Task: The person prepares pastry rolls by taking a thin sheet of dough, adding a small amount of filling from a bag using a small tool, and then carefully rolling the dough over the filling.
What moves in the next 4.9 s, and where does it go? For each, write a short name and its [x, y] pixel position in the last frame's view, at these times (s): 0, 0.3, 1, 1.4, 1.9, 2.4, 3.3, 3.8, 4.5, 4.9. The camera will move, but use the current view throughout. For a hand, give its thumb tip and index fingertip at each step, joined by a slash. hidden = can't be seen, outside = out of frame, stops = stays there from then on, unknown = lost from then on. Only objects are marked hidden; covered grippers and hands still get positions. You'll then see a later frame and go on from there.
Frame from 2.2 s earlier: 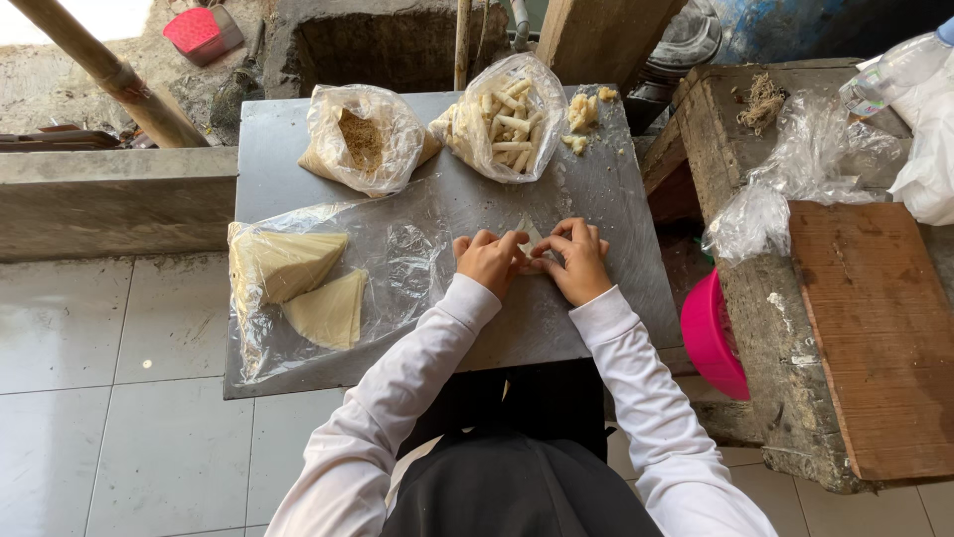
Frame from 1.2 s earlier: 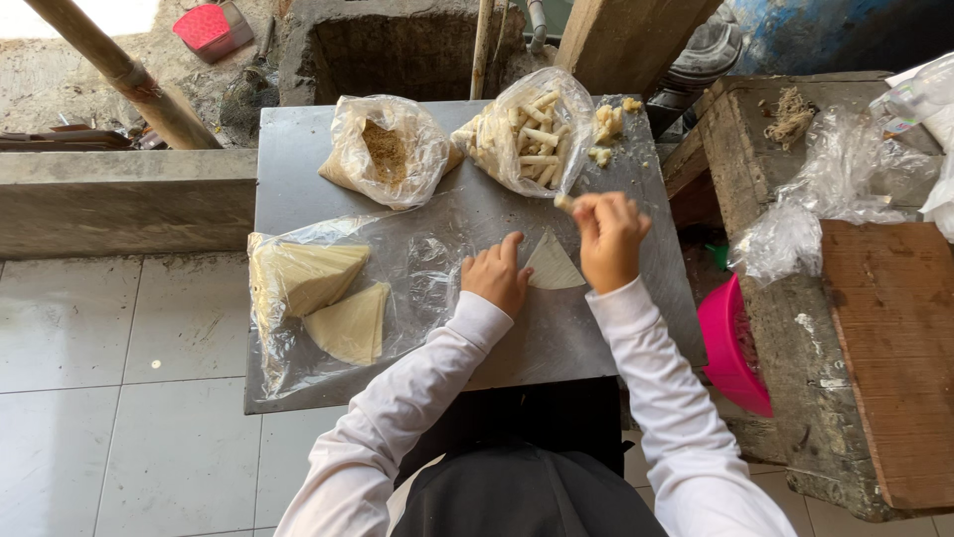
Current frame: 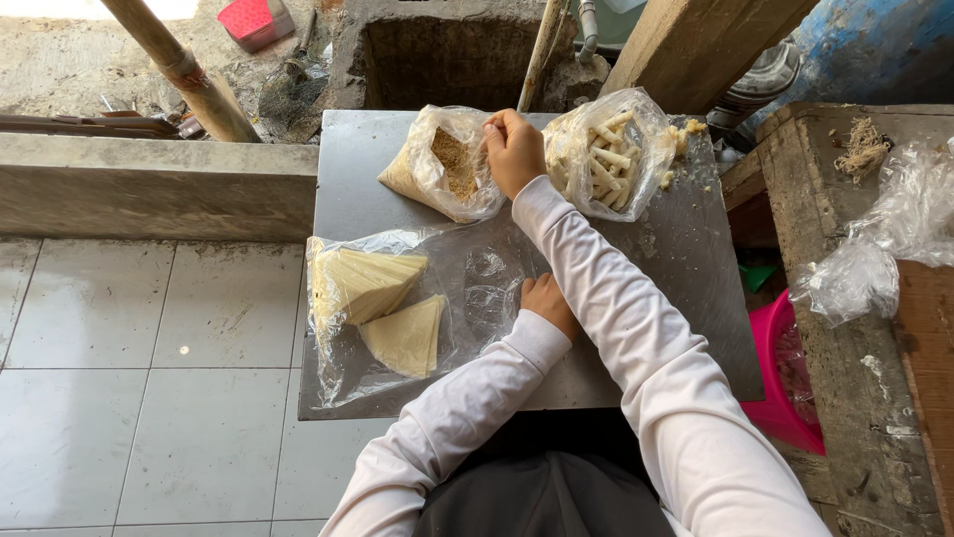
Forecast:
thin dough wrapper for a roll: [620, 285] [620, 285] [620, 285] [612, 288] [617, 286] [600, 285] [612, 280] [614, 273] [610, 272] [599, 273]
small plastic spoon: [480, 149] [481, 152] [627, 164] [636, 274] [638, 285] [594, 222] hidden hidden hidden hidden
left hand: [581, 307]/[576, 293] [582, 304]/[573, 290] [587, 304]/[583, 262] [586, 300]/[593, 266] [586, 296]/[591, 264] [579, 295]/[585, 263] [587, 286]/[592, 250] [594, 289]/[602, 262] [597, 297]/[608, 272] [594, 279]/[599, 254]
right hand: [486, 125]/[484, 131] [501, 122]/[497, 127] [682, 134]/[669, 135] [681, 261]/[673, 260] [676, 281]/[673, 279] [644, 235]/[643, 228] [637, 306]/[646, 300] [623, 292]/[631, 284] [612, 297]/[611, 282] [601, 280]/[609, 271]

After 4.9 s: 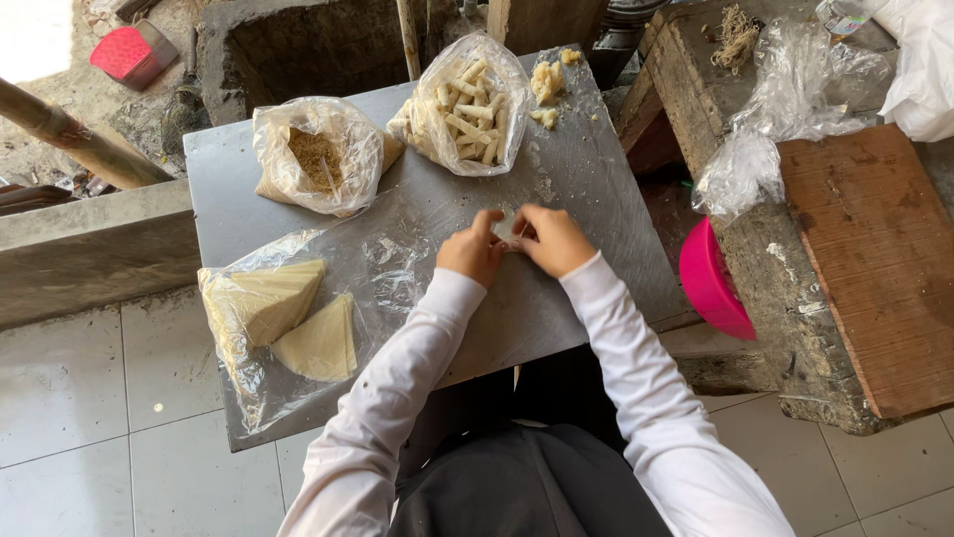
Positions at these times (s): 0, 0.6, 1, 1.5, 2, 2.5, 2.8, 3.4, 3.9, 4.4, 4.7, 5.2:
thin dough wrapper for a roll: [505, 234] [505, 230] [504, 227] [505, 221] [500, 209] [493, 196] [493, 195] hidden hidden hidden hidden hidden
stack of triangular dough sheets: [320, 342] [320, 342] [320, 342] [320, 342] [320, 342] [320, 342] [320, 342] [320, 342] [320, 342] [320, 342] [328, 350] [319, 363]
left hand: [503, 242]/[499, 216] [505, 244]/[484, 210] [504, 234]/[491, 206] [497, 221]/[481, 198] [492, 206]/[465, 182] [468, 198]/[452, 181] [489, 209]/[482, 187] [481, 252]/[449, 214] [413, 293]/[397, 262] [409, 314]/[394, 284] [288, 279]/[261, 262] [277, 281]/[265, 268]
right hand: [513, 240]/[518, 230] [513, 241]/[525, 231] [511, 237]/[520, 228] [509, 222]/[518, 216] [508, 202]/[517, 186] [527, 192]/[506, 188] [508, 192]/[505, 186] [489, 118]/[492, 110] [413, 296]/[403, 291] [331, 310]/[317, 289] [346, 311]/[323, 293] [332, 363]/[317, 330]

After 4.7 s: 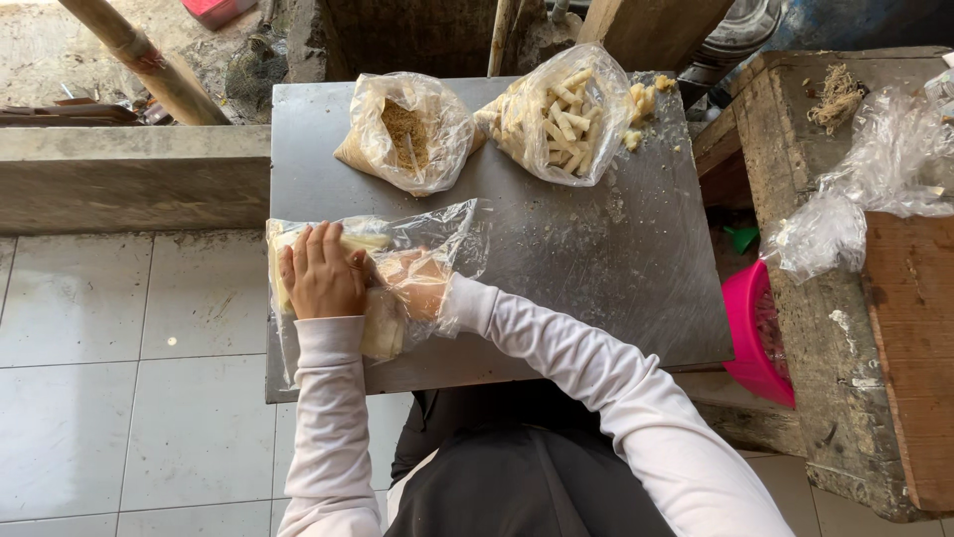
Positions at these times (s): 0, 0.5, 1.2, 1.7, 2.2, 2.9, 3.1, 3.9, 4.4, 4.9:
clear plastic bag of dough sheets: [367, 276] [369, 277] [360, 285] [365, 298] stops
stack of triangular dough sheets: [380, 321] [372, 333] [568, 245] [450, 276] [448, 266] [444, 266] [444, 266] [460, 277] stops
small stack of triangular dough sheets: hidden hidden hidden hidden hidden hidden hidden [541, 269] [595, 279] [680, 267]
left hand: [357, 243]/[333, 221] [346, 243]/[335, 228] [454, 296]/[408, 239] [386, 296]/[363, 260] [415, 287]/[404, 257] [406, 286]/[391, 253] [406, 287]/[394, 255] [524, 288]/[514, 252] [396, 203]/[348, 179] [671, 277]/[657, 237]
right hand: [394, 286]/[376, 264] [376, 334]/[367, 299] [579, 257]/[572, 237] [462, 262]/[444, 231] [437, 305]/[444, 284] [422, 301]/[440, 280] [422, 301]/[438, 280] [546, 261]/[541, 251] [613, 267]/[609, 260] [676, 280]/[669, 271]

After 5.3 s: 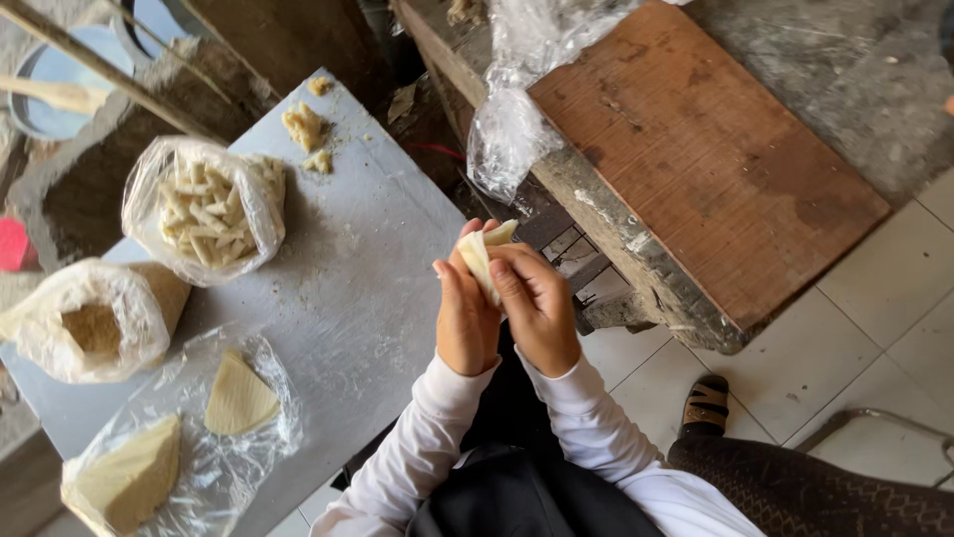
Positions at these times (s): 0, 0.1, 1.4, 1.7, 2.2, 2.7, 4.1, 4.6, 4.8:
small stack of triangular dough sheets: [484, 254] [501, 246] [284, 278] [232, 317] [141, 344] [116, 360] [271, 306] [314, 301] [319, 301]
single triangular dough sheet: hidden hidden hidden [105, 323] [74, 427] [192, 403] [197, 320] stops
left hand: [430, 263]/[477, 220] [442, 257]/[496, 213] [269, 292]/[294, 245] [183, 321]/[217, 276] [79, 368]/[92, 311] [61, 392]/[65, 335] [218, 318]/[251, 267] [256, 320]/[320, 266] [256, 316]/[326, 266]
right hand: [494, 263]/[477, 252] [513, 259]/[496, 247] [311, 279]/[303, 278] [402, 236]/[379, 249] [276, 340]/[246, 336] [290, 349]/[261, 334] [369, 281]/[394, 237] [332, 335]/[330, 332] [338, 335]/[331, 333]

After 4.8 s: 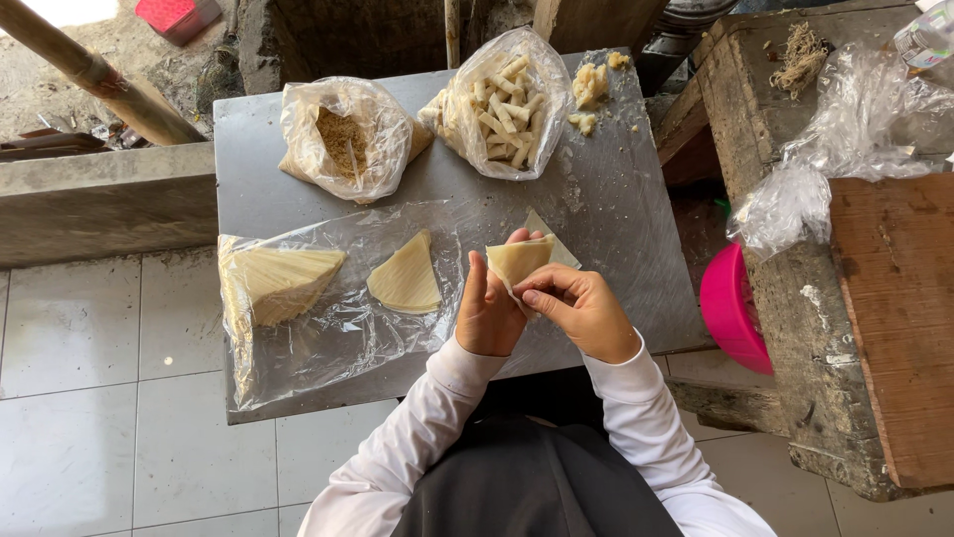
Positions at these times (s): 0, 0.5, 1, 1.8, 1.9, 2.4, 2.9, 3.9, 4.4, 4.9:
small stack of triangular dough sheets: [519, 261] [523, 258] [526, 264] [527, 263] [527, 263] [524, 267] [486, 286] [472, 280] [505, 273] [515, 291]
single triangular dough sheet: hidden hidden hidden hidden hidden [535, 278] [589, 244] [539, 254] stops
left hand: [467, 254]/[525, 232] [538, 285]/[527, 234] [529, 291]/[538, 244] [527, 295]/[545, 256] [523, 292]/[542, 258] [525, 293]/[543, 260] [469, 289]/[480, 264] [449, 284]/[463, 244] [425, 292]/[518, 260] [532, 315]/[524, 269]
right hand: [528, 297]/[517, 293] [538, 291]/[531, 287] [532, 292]/[530, 291] [528, 295]/[525, 292] [530, 292]/[527, 291] [543, 282]/[545, 267] [616, 238]/[611, 232] [539, 290]/[531, 276] [504, 305]/[507, 293] [531, 295]/[526, 287]

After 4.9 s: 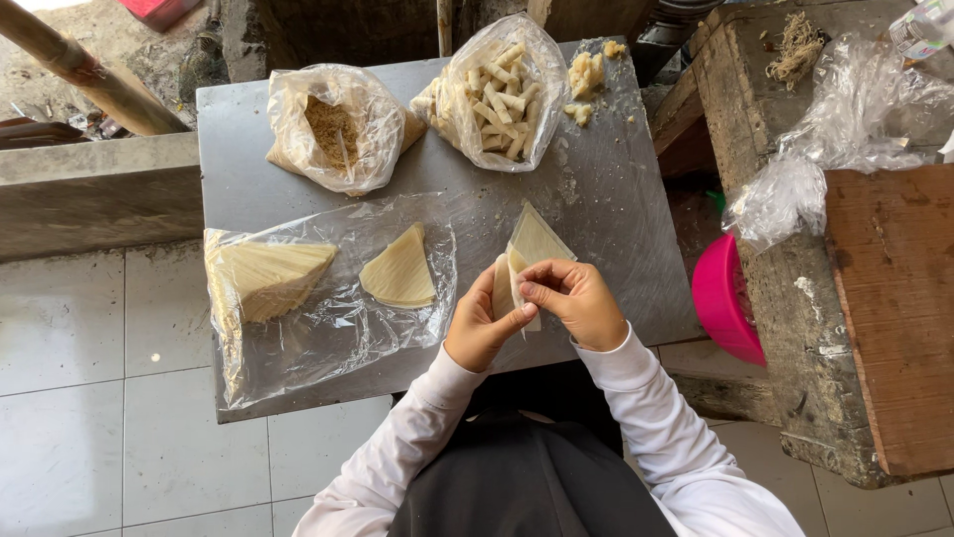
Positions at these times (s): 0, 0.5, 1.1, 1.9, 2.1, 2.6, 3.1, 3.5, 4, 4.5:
small stack of triangular dough sheets: [510, 283] [509, 277] [464, 267] [458, 266] [473, 266] [520, 267] [514, 274] [515, 278] [507, 281] [442, 262]
single triangular dough sheet: hidden [530, 289] [568, 212] [537, 252] [538, 251] [548, 245] stops
single triangular dough sheet: hidden hidden hidden hidden hidden hidden [535, 268] [536, 269] [545, 281] [556, 236]
left hand: [527, 308]/[519, 261] [511, 293]/[508, 253] [442, 270]/[451, 246] [438, 269]/[447, 243] [449, 269]/[464, 242] [497, 281]/[519, 251] [523, 290]/[520, 256] [527, 293]/[522, 257] [496, 278]/[507, 254] [422, 264]/[427, 241]
right hand: [526, 287]/[521, 280] [532, 278]/[521, 272] [564, 221]/[563, 217] [548, 285]/[539, 286] [552, 302]/[544, 278] [524, 282]/[526, 279] [532, 292]/[527, 286] [535, 288]/[527, 283] [566, 275]/[551, 264] [565, 252]/[562, 242]

